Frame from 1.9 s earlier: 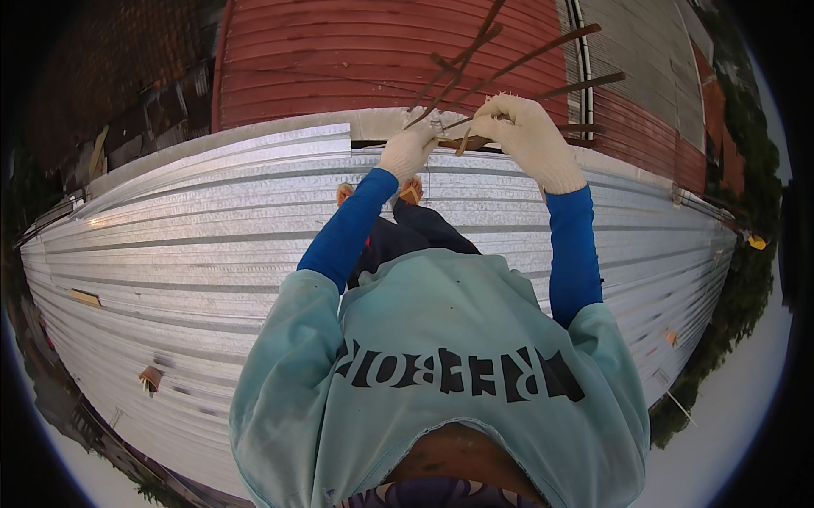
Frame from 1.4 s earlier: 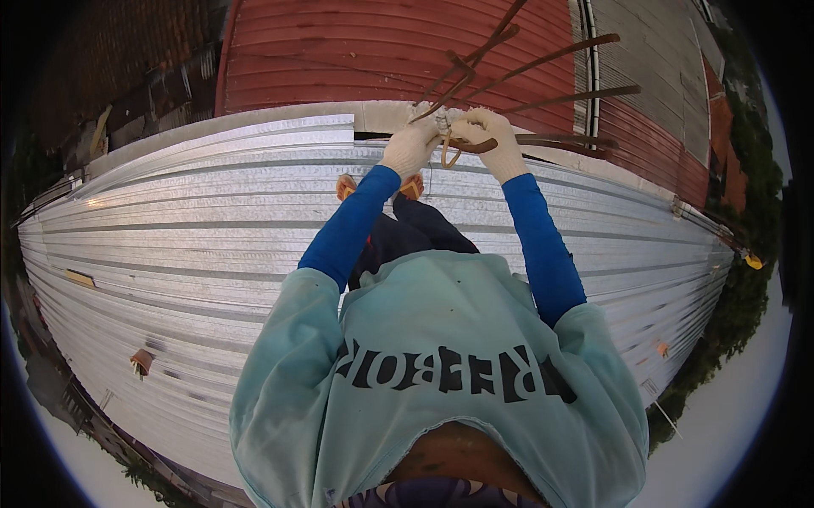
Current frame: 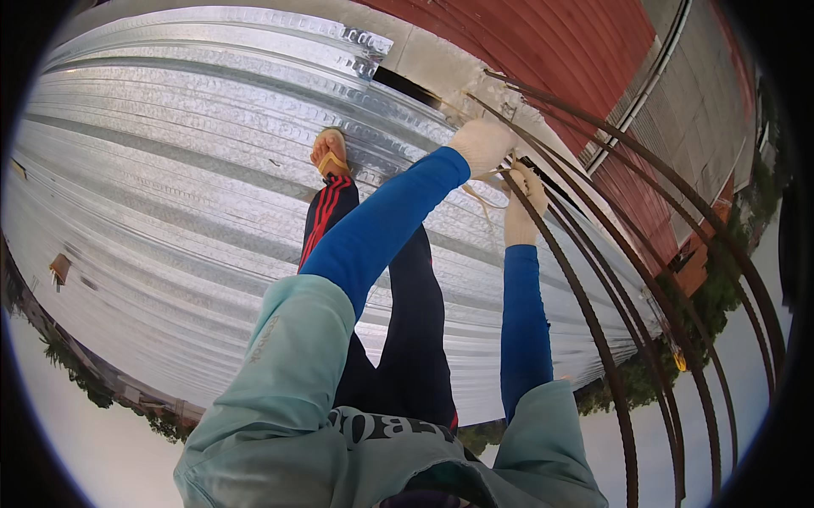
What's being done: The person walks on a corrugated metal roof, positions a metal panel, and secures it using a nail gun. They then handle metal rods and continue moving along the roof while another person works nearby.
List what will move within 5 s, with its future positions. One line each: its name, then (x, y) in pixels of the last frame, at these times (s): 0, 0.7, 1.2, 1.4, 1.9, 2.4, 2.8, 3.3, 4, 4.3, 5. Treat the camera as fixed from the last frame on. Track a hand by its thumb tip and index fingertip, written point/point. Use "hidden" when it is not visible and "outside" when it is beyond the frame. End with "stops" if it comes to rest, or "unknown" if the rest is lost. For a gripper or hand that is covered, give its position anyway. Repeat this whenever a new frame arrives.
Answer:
narrow silver metal roof panel: (261, 24) (261, 24) (261, 24) (261, 24) (261, 24) (261, 24) (261, 24) (200, 26) (293, 21) (318, 29) (359, 43)
tan tie string: (482, 190) (471, 143) (470, 145) (469, 145) (472, 139) (471, 136) hidden hidden hidden hidden hidden
left hand: (505, 151)/(505, 148) (467, 121)/(467, 119) (458, 120)/(459, 117) (452, 122)/(457, 112) (394, 129)/(392, 125) (386, 162)/(383, 156) (385, 197)/(377, 190) (360, 135)/(348, 123) (344, 189)/(338, 174) (349, 190)/(341, 177) (375, 202)/(363, 200)
right hand: (515, 171)/(512, 164) (486, 137)/(484, 135) (472, 150)/(465, 153) (462, 152)/(458, 153) (468, 151)/(469, 155) (478, 161)/(496, 171) (396, 93)/(414, 71) (359, 30)/(366, 4) (341, 39)/(350, 25) (361, 48)/(368, 33) (393, 60)/(404, 38)

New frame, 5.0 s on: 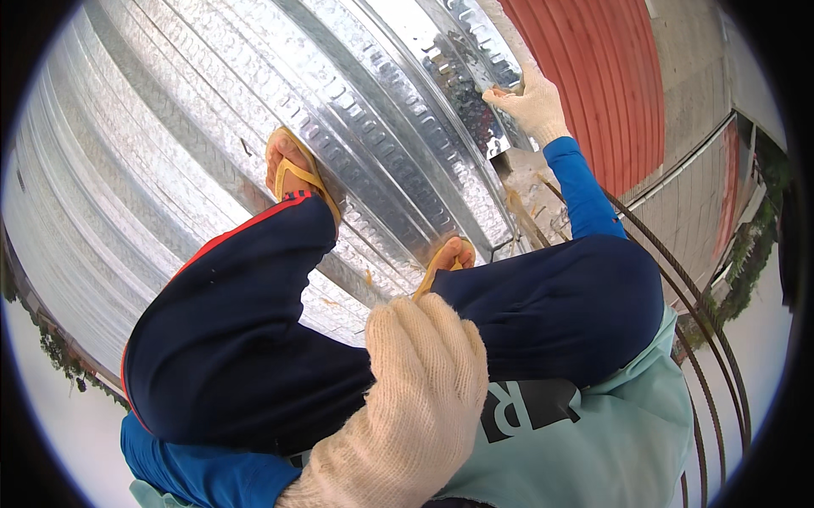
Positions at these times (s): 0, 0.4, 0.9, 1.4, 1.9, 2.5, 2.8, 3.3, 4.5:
narrow silver metal roof panel: (452, 44) (456, 48) (473, 57) outside outside outside (443, 34) (473, 69) (469, 69)
left hand: (435, 361)/(415, 352) (423, 379)/(422, 346) (403, 383)/(403, 351) (403, 386)/(374, 352) (405, 369)/(381, 333) (387, 366)/(377, 351) (387, 377)/(377, 368) (352, 231)/(348, 206) (450, 107)/(414, 33)
right hand: (486, 93)/(510, 75) (498, 110)/(523, 82) (512, 124)/(536, 109) (507, 132)/(532, 127) (507, 127)/(530, 118) (494, 124)/(523, 123) (493, 120)/(520, 115) (503, 116)/(533, 112) (492, 119)/(520, 110)

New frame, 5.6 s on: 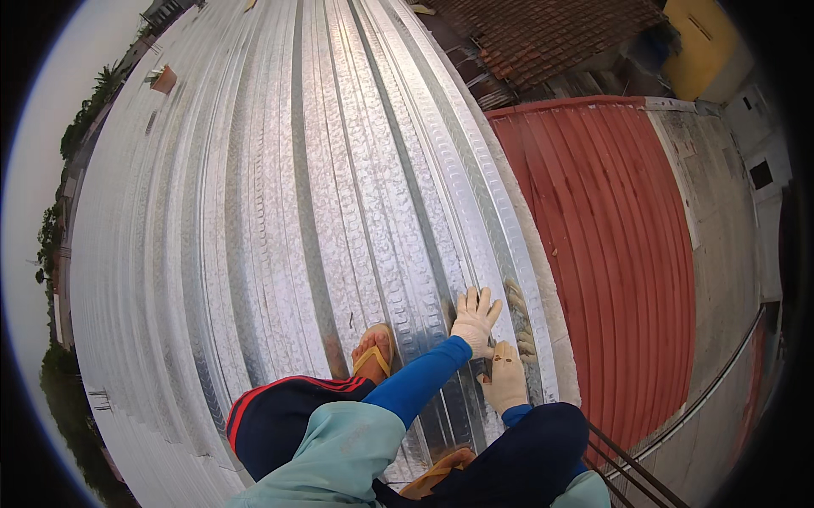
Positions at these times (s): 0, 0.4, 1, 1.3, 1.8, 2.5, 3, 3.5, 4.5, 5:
narrow silver metal roof panel: (490, 203) (494, 186) (457, 158) (480, 186) (508, 242) (505, 275) outside stops
left hand: (495, 353)/(499, 299) (496, 350)/(504, 298) (451, 364)/(457, 339) (433, 479)/(454, 431) (427, 450)/(438, 400) (411, 421)/(406, 386) (397, 398)/(384, 373) (425, 352)/(412, 333) (193, 109)/(203, 138) (177, 121)/(190, 145)
right hand: (486, 374)/(501, 347) (490, 371)/(506, 345) (492, 347)/(508, 325) (491, 357)/(504, 338) (490, 357)/(504, 345) (491, 368)/(507, 352) (493, 365)/(508, 353) (491, 372)/(507, 360) (715, 206)/(717, 195) (759, 174)/(751, 165)

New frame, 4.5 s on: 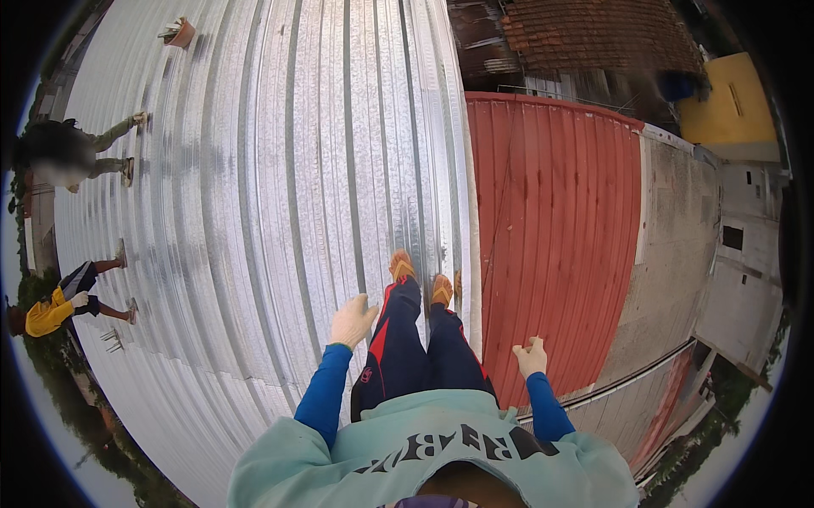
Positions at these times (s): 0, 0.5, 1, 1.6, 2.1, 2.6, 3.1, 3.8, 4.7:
left hand: (376, 308)/(364, 296) (357, 297)/(347, 287) (366, 289)/(354, 280) (372, 289)/(364, 293) (378, 345)/(375, 348) (340, 311)/(331, 310) (353, 216)/(341, 219) (326, 206)/(318, 209) (315, 148)/(306, 152)
right hand: (517, 348)/(531, 339) (520, 359)/(536, 349) (504, 324)/(519, 315) (461, 182)/(459, 165) (461, 176)/(458, 158) (478, 197)/(480, 182) (513, 250)/(517, 236) (513, 216)/(518, 204) (499, 186)/(501, 186)

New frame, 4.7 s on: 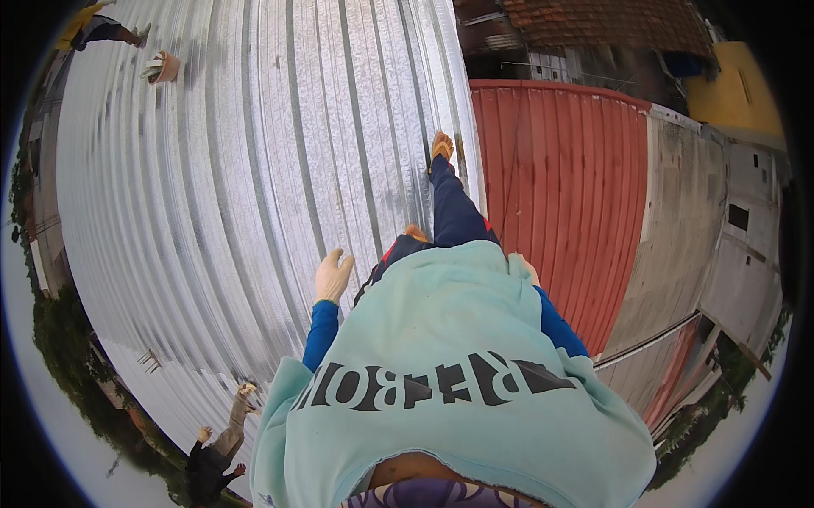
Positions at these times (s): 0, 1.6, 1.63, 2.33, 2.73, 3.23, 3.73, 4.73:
left hand: (350, 256)/(340, 250) (347, 127)/(337, 134) (351, 130)/(341, 138) (350, 120)/(342, 131) (323, 26)/(313, 35) (288, 3)/(280, 11) outside outside
right hand: (507, 260)/(509, 253) (516, 109)/(521, 100) (515, 100)/(519, 90) (517, 93)/(521, 87) (486, 51)/(495, 50) (408, 99)/(421, 113) (358, 85)/(363, 98) (470, 260)/(472, 292)

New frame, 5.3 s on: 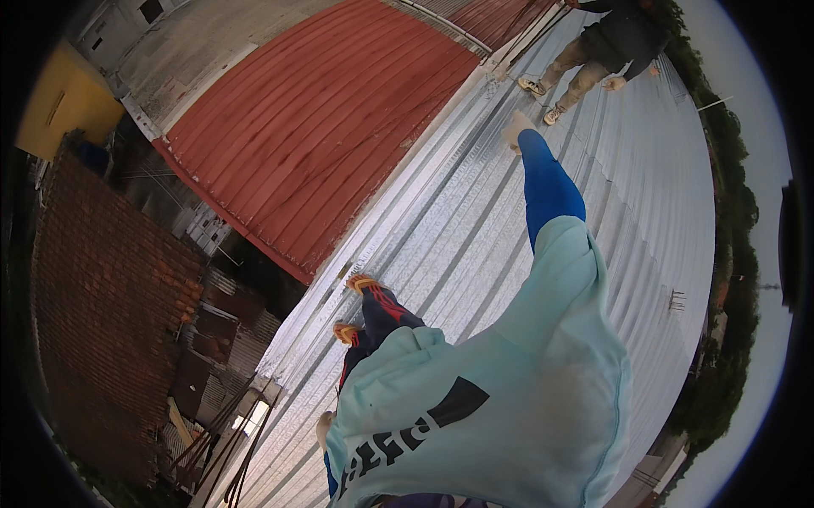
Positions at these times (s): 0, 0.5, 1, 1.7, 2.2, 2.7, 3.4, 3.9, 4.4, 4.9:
left hand: (333, 414)/(332, 416) (314, 394)/(312, 397) (317, 380)/(313, 382) (321, 380)/(317, 381) (324, 379)/(318, 380) (325, 371)/(319, 372) (292, 393)/(285, 394) (196, 456)/(176, 458) (184, 459)/(181, 463) (184, 460)/(181, 464)
right hand: (498, 122)/(510, 114) (517, 124)/(519, 109) (512, 126)/(514, 112) (506, 127)/(509, 113) (511, 136)/(513, 121) (445, 238)/(448, 223) (430, 277)/(437, 275) (413, 273)/(415, 262) (425, 301)/(430, 285) (418, 289)/(423, 277)

